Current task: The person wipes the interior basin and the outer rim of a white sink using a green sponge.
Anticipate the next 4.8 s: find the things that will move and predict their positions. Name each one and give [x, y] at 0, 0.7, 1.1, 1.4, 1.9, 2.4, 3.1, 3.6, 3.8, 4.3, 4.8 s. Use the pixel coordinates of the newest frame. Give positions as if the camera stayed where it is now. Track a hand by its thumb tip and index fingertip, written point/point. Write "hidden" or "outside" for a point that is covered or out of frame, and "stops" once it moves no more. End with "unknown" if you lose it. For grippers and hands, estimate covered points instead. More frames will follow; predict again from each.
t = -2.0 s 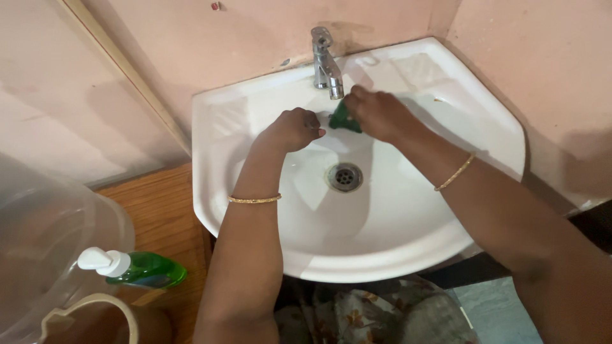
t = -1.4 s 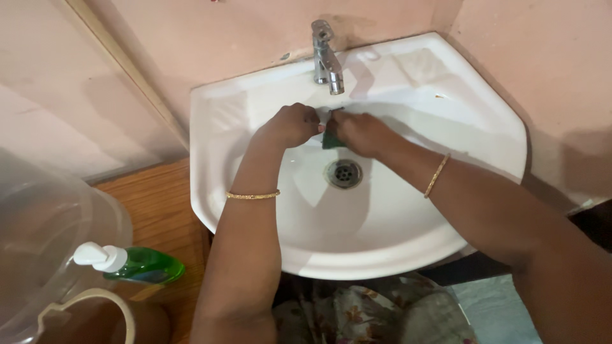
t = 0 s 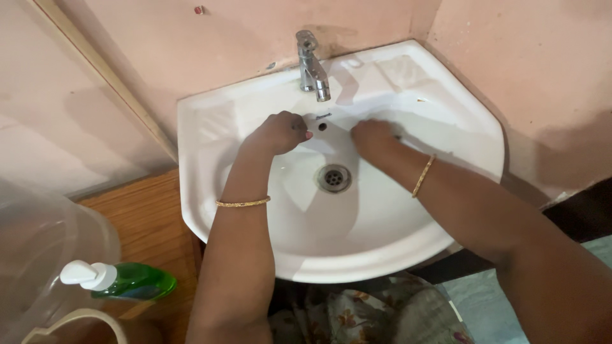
green scouring sponge: hidden [365, 159] [308, 172] [302, 201] [300, 206] [280, 197] [283, 186] [252, 136] [276, 102] [269, 96] [270, 95]
left hand: [310, 135]/[302, 132] [312, 135]/[303, 133] [309, 137]/[303, 133] [311, 138]/[303, 133] [312, 138]/[303, 135] [300, 108]/[290, 111] [179, 62]/[164, 73] [185, 65]/[188, 94] [191, 66]/[193, 96] [235, 72]/[235, 98] [260, 78]/[257, 102]
right hand: [364, 152]/[360, 143] [363, 167]/[362, 151] [323, 180]/[312, 177] [317, 203]/[308, 199] [319, 212]/[300, 206] [290, 200]/[266, 199] [286, 175]/[278, 168] [262, 130]/[250, 115] [285, 101]/[275, 90] [272, 113]/[270, 97] [257, 137]/[258, 105]

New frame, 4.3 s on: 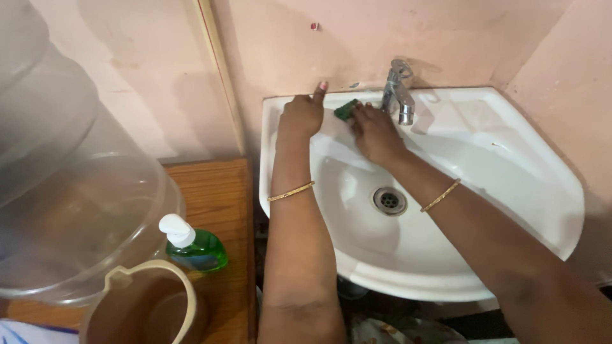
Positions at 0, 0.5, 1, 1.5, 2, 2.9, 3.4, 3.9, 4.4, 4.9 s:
green scouring sponge: [347, 111] [348, 110] [349, 109] [350, 109] [327, 112] [308, 108] [275, 109] [327, 113] [308, 111] [267, 161]
left hand: [323, 83]/[312, 107] [346, 93]/[331, 114] [344, 94]/[333, 118] [348, 92]/[333, 111] [357, 125]/[348, 102] [342, 120]/[313, 104] [328, 117]/[289, 103] [364, 128]/[336, 111] [349, 123]/[317, 108] [314, 193]/[273, 153]
right hand: [347, 128]/[347, 112] [326, 146]/[333, 117] [323, 151]/[328, 120] [336, 136]/[349, 109] [360, 120]/[355, 105] [360, 125]/[354, 112] [360, 126]/[355, 112] [361, 133]/[354, 111] [362, 127]/[355, 112] [357, 127]/[350, 110]

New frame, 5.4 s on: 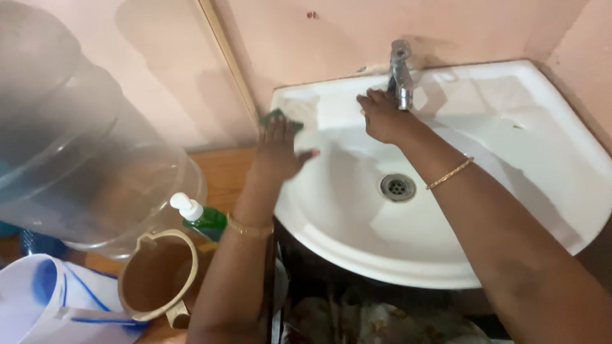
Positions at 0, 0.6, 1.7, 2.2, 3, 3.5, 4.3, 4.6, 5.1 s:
green scouring sponge: [279, 121] [324, 93] [369, 91] [342, 92] [343, 93] [363, 94] [392, 106] [435, 96] [456, 90]
left hand: [317, 152]/[286, 119] [355, 107]/[324, 85] [390, 121]/[376, 90] [372, 130]/[349, 88] [379, 134]/[351, 87] [392, 141]/[369, 93] [408, 147]/[409, 118] [386, 141]/[375, 103] [391, 147]/[385, 101]
right hand: [367, 116]/[360, 100] [364, 118]/[358, 102] [462, 100]/[460, 95] [433, 113]/[433, 104] [428, 116]/[429, 105] [425, 116]/[427, 106] [414, 117]/[410, 100] [449, 105]/[452, 95] [455, 100]/[458, 83]

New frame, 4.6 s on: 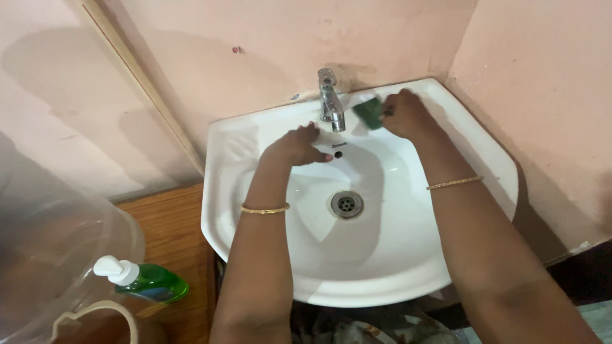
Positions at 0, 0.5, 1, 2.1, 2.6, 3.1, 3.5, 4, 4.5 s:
green scouring sponge: [369, 113] [387, 105] [390, 102] [412, 99] [420, 95] [404, 98] [395, 100] [391, 101] [387, 102]
left hand: [332, 160]/[316, 125] [337, 166]/[324, 122] [339, 169]/[327, 119] [340, 167]/[329, 118] [340, 168]/[330, 119] [362, 177]/[353, 123] stops
right hand: [383, 119]/[383, 110] [387, 115]/[387, 98] [380, 112]/[395, 95] [396, 105]/[410, 89] [393, 105]/[414, 89] [383, 110]/[405, 92] [387, 106]/[402, 95] [380, 110]/[397, 99] [377, 110]/[391, 95]

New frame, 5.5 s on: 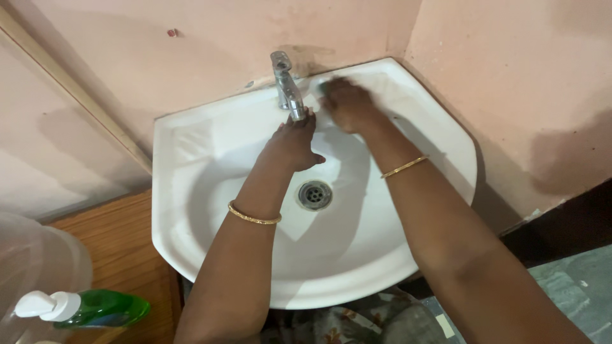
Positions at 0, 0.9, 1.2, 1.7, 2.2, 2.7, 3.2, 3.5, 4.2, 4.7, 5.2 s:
green scouring sponge: [327, 88] [364, 82] [331, 86] [328, 88] [318, 91] [308, 96] [309, 98] [333, 90] [306, 98] stops
left hand: [322, 163]/[312, 110] [323, 162]/[310, 110] [323, 162]/[311, 110] [322, 163]/[309, 112] [312, 160]/[299, 123] [302, 157]/[284, 107] stops
right hand: [328, 101]/[329, 82] [355, 90]/[363, 71] [332, 101]/[330, 81] [329, 103]/[328, 84] [321, 104]/[321, 82] [317, 110]/[310, 93] [314, 110]/[311, 87] [332, 104]/[336, 83] [307, 114]/[305, 90] [304, 119]/[303, 90] [300, 121]/[302, 95]

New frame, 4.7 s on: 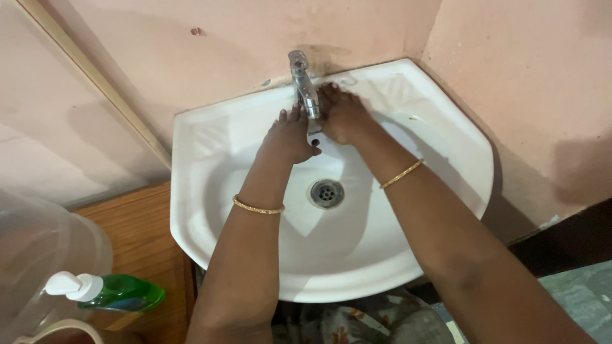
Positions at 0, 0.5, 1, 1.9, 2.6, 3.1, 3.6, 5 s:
green scouring sponge: [321, 98] [322, 99] [323, 99] [326, 100] [340, 104] [328, 113] [349, 109] [317, 100]
left hand: [318, 155]/[303, 106] [319, 155]/[303, 105] [319, 154]/[304, 105] [318, 155]/[305, 107] [297, 143]/[274, 99] [300, 144]/[280, 107] [304, 135]/[284, 104] [299, 103]/[305, 95]
right hand: [320, 118]/[320, 89] [317, 119]/[319, 94] [319, 119]/[322, 93] [326, 116]/[329, 92] [346, 109]/[343, 101] [329, 105]/[335, 98] [353, 102]/[365, 100] [315, 113]/[304, 87]

